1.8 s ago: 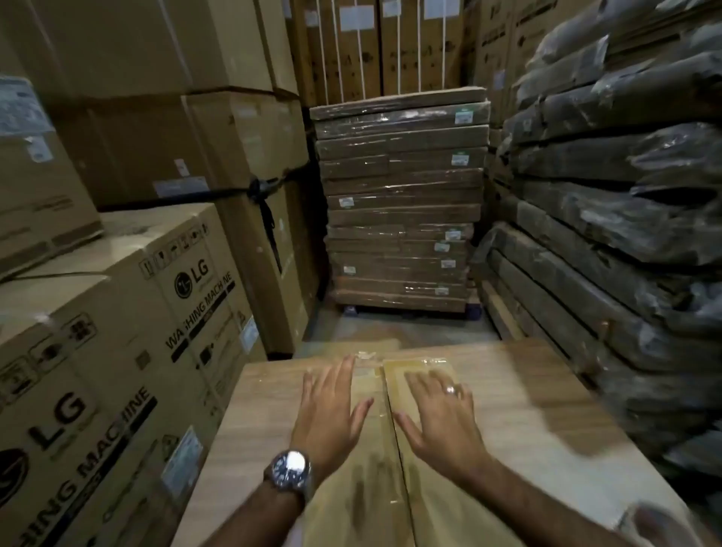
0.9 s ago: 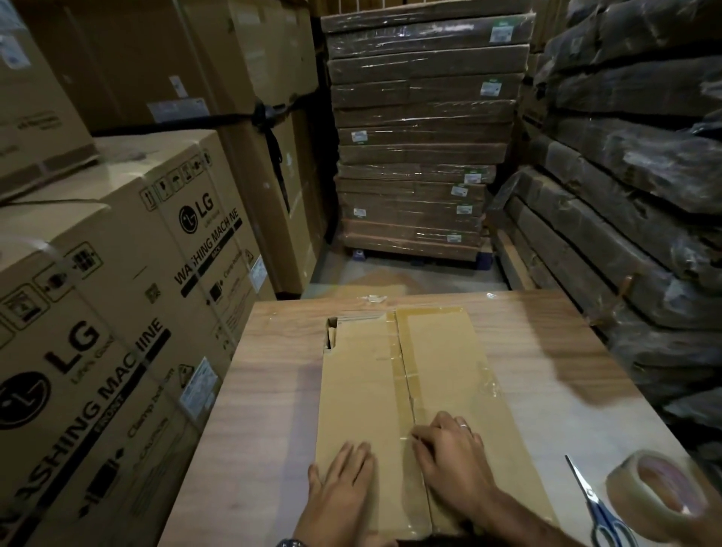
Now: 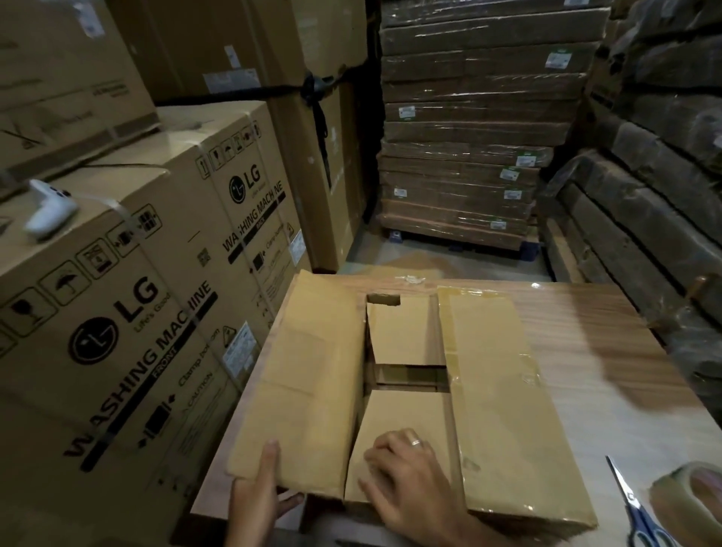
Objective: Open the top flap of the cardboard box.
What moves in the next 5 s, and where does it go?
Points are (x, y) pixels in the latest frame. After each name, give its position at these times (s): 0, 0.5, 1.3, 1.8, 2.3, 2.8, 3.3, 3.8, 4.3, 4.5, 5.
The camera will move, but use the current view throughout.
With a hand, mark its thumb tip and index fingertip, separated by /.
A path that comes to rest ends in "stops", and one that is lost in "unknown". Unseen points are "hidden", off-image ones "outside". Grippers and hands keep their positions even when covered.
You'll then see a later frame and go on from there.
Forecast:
right hand: (357, 487)/(362, 466) (345, 500)/(352, 479) (345, 493)/(359, 486) (339, 501)/(358, 484) (348, 505)/(358, 486) (345, 507)/(358, 485) (346, 505)/(358, 481) (344, 496)/(357, 484) (347, 508)/(359, 485) stops

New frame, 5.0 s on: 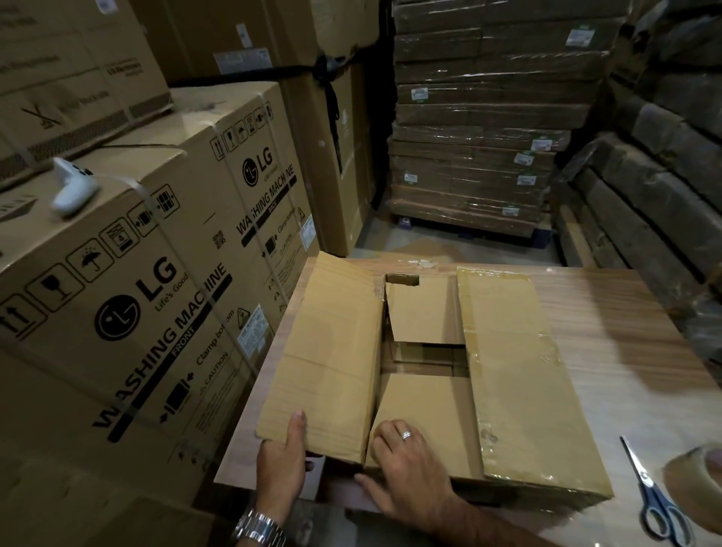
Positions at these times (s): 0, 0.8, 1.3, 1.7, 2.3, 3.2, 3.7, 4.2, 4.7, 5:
brown cardboard box: (448, 373) (460, 368) (475, 363) (491, 372) (487, 376) (472, 370) (474, 369) (484, 372) stops
left hand: (299, 409)/(298, 405) (340, 401)/(342, 415) (443, 445)/(418, 370) (460, 466)/(425, 420) (466, 474)/(427, 423) (460, 490)/(429, 414) (465, 484)/(431, 419) (460, 488)/(429, 417) (464, 466)/(427, 415) (465, 465)/(426, 418)
right hand: (362, 477)/(377, 456) (416, 462)/(424, 436) (485, 466)/(499, 443) (623, 420)/(630, 404) (670, 463)/(687, 441) (612, 450)/(613, 450) (613, 447)/(618, 447) (626, 505)/(632, 523) (621, 498)/(612, 509) (627, 498)/(605, 503)

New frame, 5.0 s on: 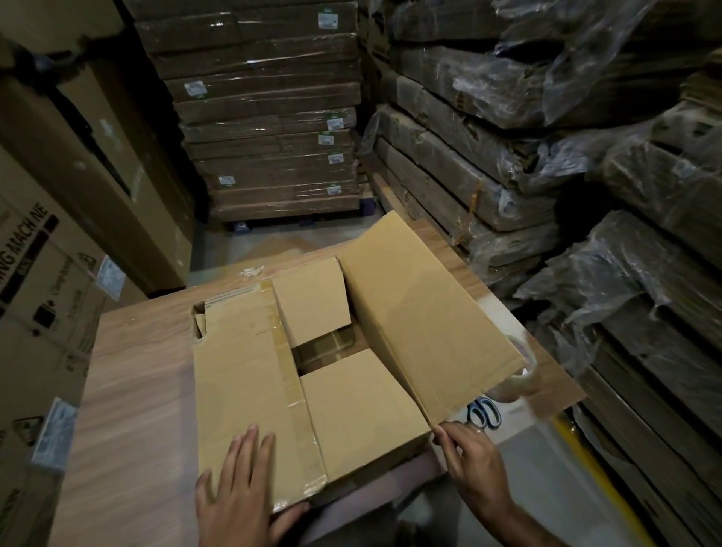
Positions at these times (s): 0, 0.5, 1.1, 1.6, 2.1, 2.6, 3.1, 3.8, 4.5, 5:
brown cardboard box: (309, 371) (310, 371) (310, 371) (311, 371) (310, 371) (310, 372) (309, 372) (312, 369) (282, 382) (278, 383)
left hand: (308, 480)/(271, 446) (309, 483)/(271, 444) (313, 493)/(271, 445) (310, 483)/(271, 449) (310, 482)/(269, 453) (311, 483)/(271, 452) (311, 485)/(274, 452) (272, 494)/(249, 422) (123, 524)/outside (186, 481)/(193, 478)
right hand: (440, 424)/(435, 432) (439, 427)/(430, 435) (433, 433)/(428, 442) (435, 432)/(427, 445) (434, 432)/(428, 442) (426, 440)/(428, 440) (427, 433)/(428, 438) (395, 455)/(393, 438) (368, 389)/(377, 358) (392, 398)/(404, 388)

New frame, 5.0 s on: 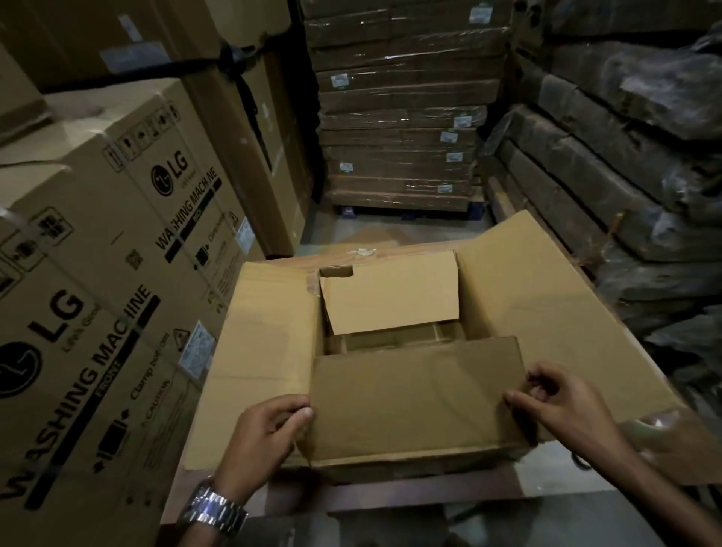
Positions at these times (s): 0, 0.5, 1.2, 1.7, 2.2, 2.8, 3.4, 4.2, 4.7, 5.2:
brown cardboard box: (397, 352) (401, 354) (403, 350) (403, 350) (403, 351) (404, 352) (404, 347) (413, 361) stops
left hand: (311, 409)/(317, 409) (321, 444)/(307, 442) (312, 412)/(318, 412) (315, 412)/(309, 424) (316, 413)/(319, 416) (316, 413)/(319, 421) (317, 414)/(321, 414) (318, 440)/(305, 430) (332, 441)/(306, 425) (330, 438)/(314, 429)
right hand: (504, 399)/(522, 393) (527, 426)/(539, 420) (376, 470)/(383, 460) (312, 491)/(331, 466) (314, 482)/(330, 457) (315, 477)/(331, 457) (369, 455)/(381, 450) (528, 449)/(538, 424) (541, 450)/(539, 426) (538, 456)/(538, 426)

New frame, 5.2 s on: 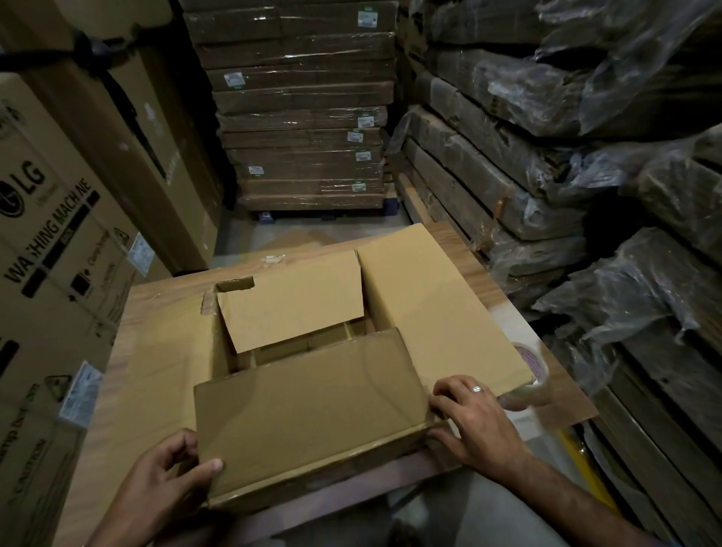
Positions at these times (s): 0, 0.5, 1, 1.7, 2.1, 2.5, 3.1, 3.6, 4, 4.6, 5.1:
brown cardboard box: (315, 367) (300, 360) (306, 357) (304, 354) (306, 355) (297, 352) (305, 351) (313, 356) (313, 358) (307, 359) (305, 354)
left hand: (224, 470)/(207, 464) (228, 463)/(196, 464) (213, 460)/(207, 450) (227, 455)/(210, 440) (104, 501)/(39, 529) (72, 508)/(77, 497) (276, 446)/(248, 422) (341, 472)/(316, 411) (342, 479)/(315, 422) (342, 470)/(311, 425) (323, 507)/(311, 425)
right hand: (434, 436)/(433, 408) (333, 478)/(351, 443) (210, 522)/(218, 470) (326, 435)/(338, 407) (420, 377)/(437, 368) (483, 337)/(508, 326) (489, 363)/(517, 355) (487, 361)/(514, 359) (492, 360)/(507, 367) (436, 354)/(437, 334) (320, 453)/(326, 402)

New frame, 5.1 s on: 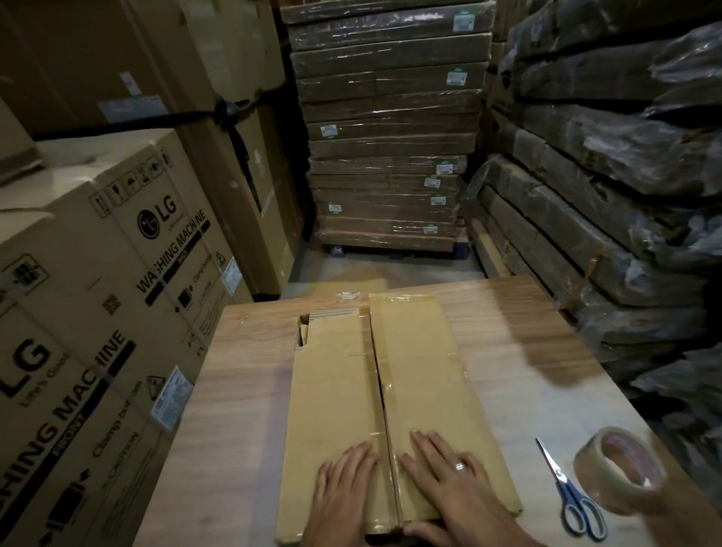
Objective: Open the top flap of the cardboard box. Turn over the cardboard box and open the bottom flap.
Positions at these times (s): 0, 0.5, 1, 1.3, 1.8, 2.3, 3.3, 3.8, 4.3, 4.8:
brown cardboard box: (382, 400) (381, 404) (385, 405) (384, 404) hidden hidden hidden hidden hidden (393, 387)
left hand: outside/(381, 478) (402, 508)/(382, 474) (332, 422)/(279, 397) (330, 403)/(302, 418) unknown
right hand: (396, 514)/(401, 457) (407, 507)/(402, 463) (436, 404)/(494, 373) (435, 407)/(439, 411) unknown

